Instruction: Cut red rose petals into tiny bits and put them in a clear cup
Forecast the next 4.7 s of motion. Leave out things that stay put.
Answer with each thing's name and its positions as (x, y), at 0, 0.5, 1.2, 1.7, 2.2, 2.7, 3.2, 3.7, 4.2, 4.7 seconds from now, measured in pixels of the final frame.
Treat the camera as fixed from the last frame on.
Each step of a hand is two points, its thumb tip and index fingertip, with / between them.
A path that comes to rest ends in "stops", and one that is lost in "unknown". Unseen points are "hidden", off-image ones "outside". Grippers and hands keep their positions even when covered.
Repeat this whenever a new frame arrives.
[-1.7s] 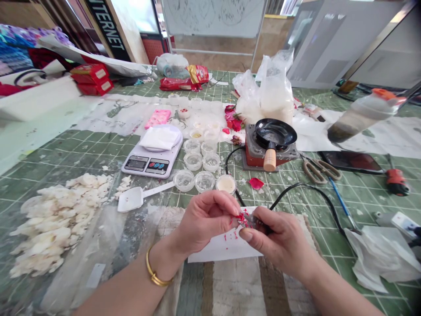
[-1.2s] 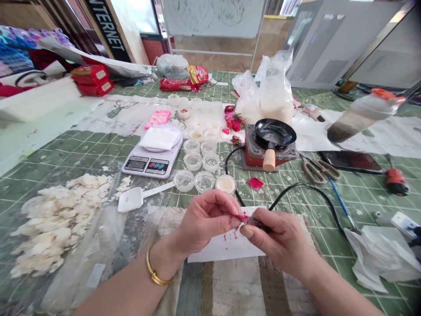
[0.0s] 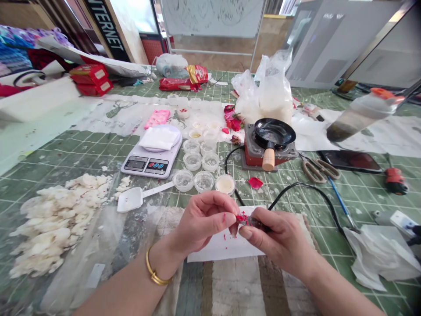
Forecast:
left hand: (234, 219)/(235, 217) (235, 217)/(230, 211) (236, 222)/(231, 208) (237, 221)/(230, 208) (236, 223)/(231, 210) (235, 219)/(234, 210) (236, 219)/(233, 211) (231, 215)/(234, 211) (234, 220)/(238, 215) (229, 215)/(235, 212)

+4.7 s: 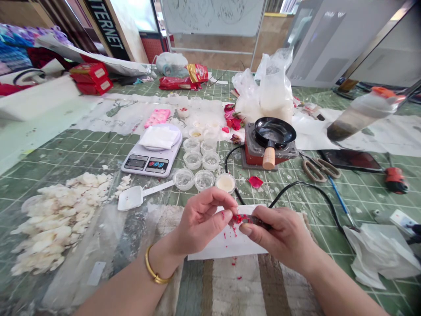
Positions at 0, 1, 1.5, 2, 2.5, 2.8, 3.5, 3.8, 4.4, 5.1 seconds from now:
red-handled thread snips: (254, 220) (267, 226) (289, 243) (310, 264) (303, 271) stops
white paper sheet: (225, 237) (225, 237) (225, 237) (225, 237) (231, 236) (230, 235) (229, 235) (222, 235) (230, 230) (228, 228)
left hand: (229, 213)/(235, 210) (238, 211)/(238, 217) (239, 215)/(244, 217) (213, 212)/(210, 209) (204, 219)/(203, 212) (202, 219)/(202, 217) (205, 227)/(204, 222) (205, 227)/(203, 223) (205, 219)/(201, 217) (202, 224)/(204, 209)
right hand: (242, 227)/(267, 235) (264, 225)/(272, 231) (284, 233)/(285, 241) (306, 257)/(299, 255) (251, 286)/(244, 285) (243, 267)/(244, 282) (233, 256)/(237, 269) (226, 245)/(223, 251) (264, 213)/(260, 195) (261, 214)/(259, 189)

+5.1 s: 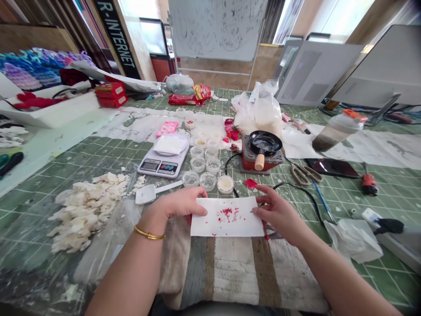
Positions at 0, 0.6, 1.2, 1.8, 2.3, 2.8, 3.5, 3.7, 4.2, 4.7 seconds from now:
red rose petal pieces: (228, 213) (224, 194) (219, 165) (224, 182) (226, 186) (226, 186) (226, 186) (226, 186) (226, 186) (233, 195)
white paper sheet: (227, 217) (223, 195) (216, 166) (221, 176) (223, 175) (225, 175) (237, 241) stops
clear cup of cream-colored wax: (226, 184) (226, 184) (226, 184) (226, 184) (226, 184) (226, 184) (226, 184) (226, 184) (229, 186) (234, 194)
left hand: (206, 214)/(207, 203) (208, 190)/(207, 182) (207, 173)/(200, 164) (216, 182)/(211, 172) (212, 179)/(209, 171) (211, 181)/(209, 178) (214, 182)/(213, 192) (223, 188)/(221, 172) (230, 193)/(232, 173) (234, 206)/(234, 172)
right hand: (254, 207)/(253, 188) (246, 185)/(240, 182) (236, 151)/(226, 150) (240, 179)/(230, 171) (246, 185)/(236, 176) (250, 187)/(241, 182) (270, 230)/(266, 226) (283, 230)/(278, 227) (311, 202)/(313, 207) (325, 203)/(325, 208)

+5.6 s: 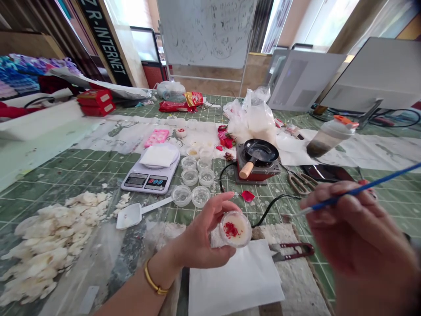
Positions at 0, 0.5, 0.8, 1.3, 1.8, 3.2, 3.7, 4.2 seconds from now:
red rose petal pieces: (231, 230) (237, 236) stops
thin blue paintbrush: (359, 189) (288, 201) (292, 205) (286, 212) (284, 210) (285, 217) (283, 220) (282, 216)
left hand: (232, 248)/(234, 196) (237, 265)/(239, 201) (235, 263)/(240, 200) (238, 265)/(237, 197) (238, 261)/(238, 198) stops
right hand: (334, 199)/(331, 194) (293, 223)/(288, 221) (297, 220)/(297, 212) (296, 228)/(292, 219) (288, 232)/(284, 227) (286, 233)/(281, 225) (284, 239)/(278, 231) (286, 234)/(280, 228)

